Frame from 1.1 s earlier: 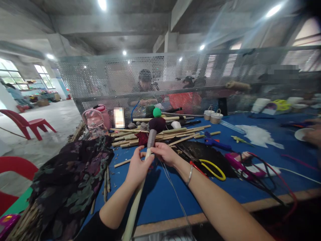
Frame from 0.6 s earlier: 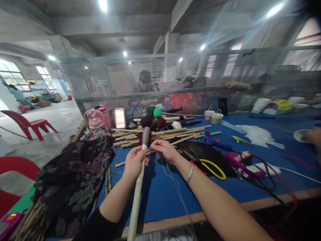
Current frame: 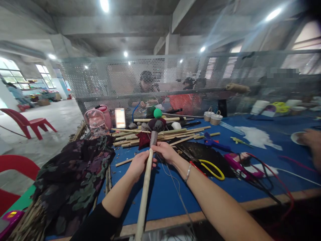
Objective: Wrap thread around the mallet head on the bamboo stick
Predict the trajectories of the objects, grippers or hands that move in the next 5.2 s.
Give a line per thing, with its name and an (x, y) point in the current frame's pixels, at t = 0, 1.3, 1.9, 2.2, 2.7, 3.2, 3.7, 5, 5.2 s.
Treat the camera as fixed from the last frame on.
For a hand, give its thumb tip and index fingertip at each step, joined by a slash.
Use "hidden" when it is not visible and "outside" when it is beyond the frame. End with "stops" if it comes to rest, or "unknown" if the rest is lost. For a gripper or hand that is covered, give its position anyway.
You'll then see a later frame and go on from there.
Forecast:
bamboo stick with yarn mallet head: (147, 179) (144, 180) (146, 163) (165, 184) (145, 183) (149, 180) (149, 171) (142, 180) (144, 179)
grey thread: (175, 184) (174, 186) (180, 184) (180, 193) (178, 190) (180, 191) (180, 192) (174, 186) (172, 185)
left hand: (151, 150)/(154, 154) (154, 152)/(150, 149) (153, 153)/(161, 154) (163, 169)/(167, 166) (158, 157)/(153, 155) (153, 151)/(159, 154) (157, 154)/(159, 154) (154, 150)/(149, 148) (155, 150)/(153, 151)
right hand: (151, 146)/(154, 150) (150, 147)/(150, 149) (168, 134)/(165, 134) (167, 136)/(161, 136) (152, 143)/(154, 146) (152, 140)/(156, 146) (159, 138)/(161, 141) (151, 146)/(154, 148) (153, 147)/(152, 147)

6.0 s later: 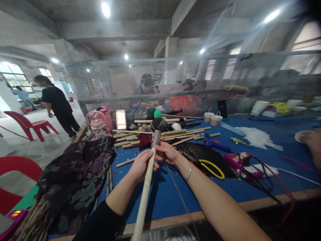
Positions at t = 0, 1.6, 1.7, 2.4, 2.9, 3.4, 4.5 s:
bamboo stick with yarn mallet head: (148, 178) (125, 182) (126, 181) (127, 174) stops
grey thread: (176, 185) hidden hidden (139, 202) (139, 201) (134, 203) (134, 204)
left hand: (154, 151)/(156, 153) (129, 141)/(133, 144) (130, 142)/(134, 144) stops

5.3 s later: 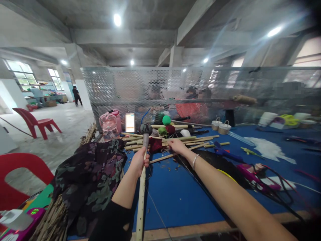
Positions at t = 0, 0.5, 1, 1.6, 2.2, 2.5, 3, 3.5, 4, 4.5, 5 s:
bamboo stick with yarn mallet head: (142, 181) (142, 183) (142, 183) (147, 183) (154, 184) (154, 188) (161, 191) (158, 190) (160, 191) (147, 189) (149, 190)
grey thread: (156, 210) (194, 171) (212, 158) (177, 203) (176, 201) (179, 204) (181, 207) (181, 206) (181, 206) (180, 204) (182, 203)
left hand: (146, 147)/(149, 150) (146, 150)/(149, 154) (147, 149)/(149, 154) (158, 150)/(158, 156) (166, 151)/(164, 157) (163, 151)/(162, 157) (171, 157)/(166, 158) (173, 161)/(166, 159) (173, 157)/(173, 161) (164, 155)/(161, 153) (164, 159)/(163, 153)
right hand: (168, 143)/(169, 147) (163, 105)/(164, 107) (180, 65)/(181, 70) (195, 198)/(196, 204) (167, 161)/(163, 156) (167, 154)/(168, 157) (170, 155)/(170, 155) (168, 154)/(170, 157) (172, 154)/(170, 155) (175, 160)/(174, 165) unknown

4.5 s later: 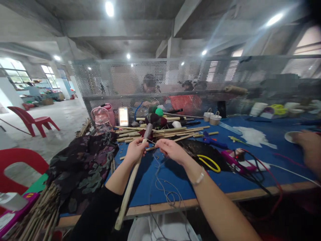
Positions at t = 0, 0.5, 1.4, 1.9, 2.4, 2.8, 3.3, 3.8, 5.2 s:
bamboo stick with yarn mallet head: (134, 173) (136, 174) (135, 176) (136, 175) (146, 174) (147, 171) (142, 172) (147, 171) (150, 172)
grey thread: (163, 184) (165, 184) (168, 183) (169, 183) (171, 183) stops
left hand: (150, 143)/(149, 141) (150, 146)/(151, 141) (147, 148)/(147, 141) (149, 146)/(147, 141) (154, 144)/(154, 147) (156, 144)/(153, 143) (158, 147)/(152, 145) (155, 143)/(155, 145) (155, 143)/(153, 148)

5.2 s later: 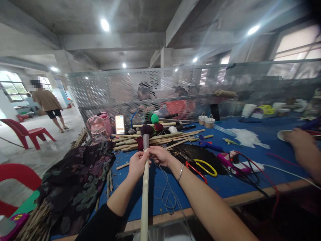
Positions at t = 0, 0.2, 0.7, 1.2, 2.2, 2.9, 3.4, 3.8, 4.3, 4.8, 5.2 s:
bamboo stick with yarn mallet head: (146, 181) (143, 181) (147, 181) (146, 182) (150, 184) (144, 184) (147, 185) (151, 185) (148, 185) (142, 185) (149, 184)
left hand: (150, 150)/(149, 156) (151, 153)/(150, 157) (151, 151)/(151, 155) (153, 154)/(149, 156) (151, 154)/(150, 158) (151, 152)/(152, 157) (155, 159)/(149, 161) (152, 157)/(154, 159) (155, 159)/(148, 160) (151, 155)/(149, 159) (151, 154)/(152, 157)

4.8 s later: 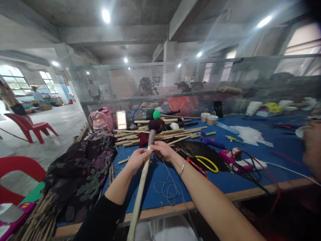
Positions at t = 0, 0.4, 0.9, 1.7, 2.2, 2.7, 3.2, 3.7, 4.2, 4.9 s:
bamboo stick with yarn mallet head: (143, 179) (151, 178) (147, 178) (141, 172) (148, 170) (147, 174) (145, 178) (145, 178) (147, 175) (148, 181)
left hand: (153, 150)/(151, 154) (153, 149)/(154, 153) (133, 128)/(140, 131) unknown
right hand: (150, 145)/(152, 148) (151, 144)/(150, 147) (143, 160)/(148, 160) (139, 167)/(146, 167) (144, 152)/(150, 154) (150, 143)/(152, 147) (150, 145)/(153, 149) (152, 144)/(153, 147) (153, 143)/(154, 147) (149, 145)/(154, 149)

